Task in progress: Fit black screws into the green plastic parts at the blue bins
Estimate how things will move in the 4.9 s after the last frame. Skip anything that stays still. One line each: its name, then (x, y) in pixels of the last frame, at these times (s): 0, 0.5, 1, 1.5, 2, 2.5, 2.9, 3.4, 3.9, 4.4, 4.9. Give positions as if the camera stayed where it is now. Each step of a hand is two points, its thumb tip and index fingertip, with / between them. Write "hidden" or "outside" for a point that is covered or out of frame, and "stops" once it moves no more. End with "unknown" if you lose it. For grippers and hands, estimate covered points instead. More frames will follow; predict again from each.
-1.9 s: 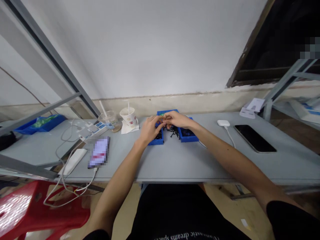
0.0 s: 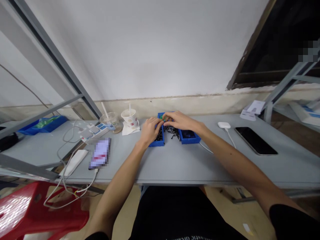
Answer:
small black screw: (163, 122) (173, 116) hidden hidden hidden hidden hidden hidden hidden hidden hidden
small black screw: hidden hidden hidden hidden (167, 121) (167, 120) (166, 120) (166, 121) (166, 121) (188, 115) hidden
right hand: (164, 123)/(164, 122) (175, 117)/(179, 121) (177, 127)/(176, 128) (174, 135)/(172, 138) (173, 124)/(169, 122) (168, 122)/(167, 121) (166, 119)/(170, 124) (167, 122)/(167, 123) (167, 122)/(165, 121) (184, 113)/(192, 116) (174, 145)/(166, 143)

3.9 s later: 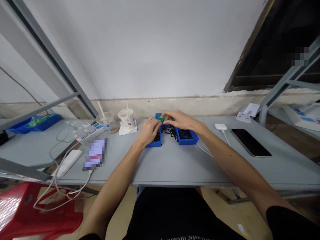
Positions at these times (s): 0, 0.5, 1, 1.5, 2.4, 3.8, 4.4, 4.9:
small black screw: (163, 122) (185, 116) hidden hidden hidden hidden hidden hidden
small black screw: hidden hidden hidden hidden (166, 122) (163, 124) (178, 111) hidden
right hand: (164, 123)/(162, 122) (182, 114)/(189, 117) (171, 146)/(163, 144) (170, 143)/(164, 141) (169, 125)/(168, 121) (164, 124)/(163, 124) (178, 111)/(178, 112) (166, 132)/(166, 133)

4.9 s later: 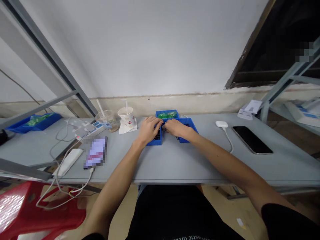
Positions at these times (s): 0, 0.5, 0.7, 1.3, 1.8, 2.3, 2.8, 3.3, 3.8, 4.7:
small black screw: hidden (164, 123) (166, 120) (164, 120) (163, 120) (162, 120) (179, 108) hidden hidden hidden
right hand: (167, 130)/(166, 131) (168, 126)/(166, 128) (167, 123)/(167, 123) (166, 120)/(164, 121) (165, 122)/(165, 125) (165, 121)/(164, 124) (180, 107)/(181, 111) (167, 135)/(166, 137) (169, 135)/(167, 138) (166, 119)/(163, 122)

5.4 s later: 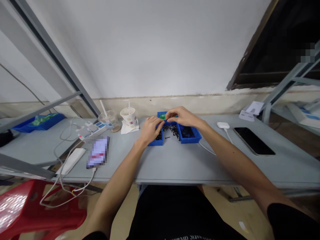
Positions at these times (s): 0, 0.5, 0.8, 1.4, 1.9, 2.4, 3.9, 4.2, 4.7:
small black screw: (166, 120) (165, 120) (165, 120) (184, 117) hidden hidden hidden hidden hidden
right hand: (168, 121)/(167, 122) (166, 121)/(168, 123) (166, 120)/(167, 124) (185, 118)/(189, 120) (172, 133)/(171, 136) (173, 135)/(172, 137) (163, 117)/(166, 121) (164, 119)/(163, 118) (165, 119)/(166, 121)

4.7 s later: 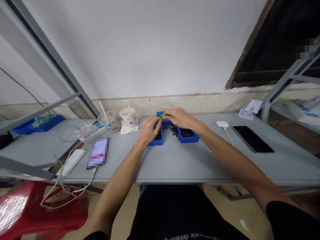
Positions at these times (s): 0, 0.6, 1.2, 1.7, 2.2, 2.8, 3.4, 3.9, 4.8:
small black screw: hidden hidden hidden hidden (165, 124) (164, 120) (164, 120) (164, 119) (181, 115)
small black screw: hidden hidden hidden hidden hidden (175, 143) (175, 143) (175, 143) (184, 144)
left hand: (162, 121)/(163, 122) (162, 121)/(163, 121) (164, 122)/(163, 124) (164, 122)/(162, 128) (162, 122)/(165, 119) (163, 121)/(163, 122) (163, 121)/(163, 123) (164, 122)/(164, 123) (177, 147)/(180, 146)
right hand: (164, 119)/(165, 121) (165, 118)/(168, 122) (176, 127)/(176, 128) (174, 130)/(172, 135) (170, 125)/(167, 128) (167, 120)/(165, 121) (166, 120)/(164, 121) (165, 119)/(169, 123) (180, 118)/(186, 120)

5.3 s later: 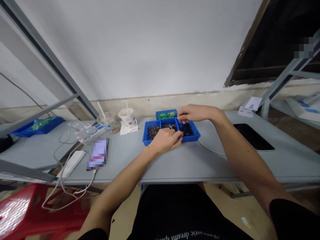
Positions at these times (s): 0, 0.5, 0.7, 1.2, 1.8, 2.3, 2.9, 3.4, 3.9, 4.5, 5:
small black screw: (182, 135) (166, 120) (164, 120) (163, 120) (182, 115) hidden hidden hidden hidden hidden hidden
small black screw: hidden hidden hidden hidden hidden hidden (165, 118) (166, 117) (165, 119) (178, 112) hidden
left hand: (181, 138)/(181, 137) (168, 123)/(168, 123) (166, 121)/(166, 117) (165, 121)/(165, 123) (165, 121)/(165, 120) (164, 120)/(165, 115) (162, 120)/(164, 116) (164, 120)/(165, 121) stops
right hand: (177, 120)/(184, 124) (170, 121)/(173, 125) (170, 120)/(169, 123) (166, 120)/(166, 120) (182, 114)/(186, 117) (170, 127)/(169, 129) (171, 123)/(167, 123) (167, 116)/(161, 113) (167, 121)/(166, 120) (178, 114)/(185, 118) (170, 134)/(163, 135)

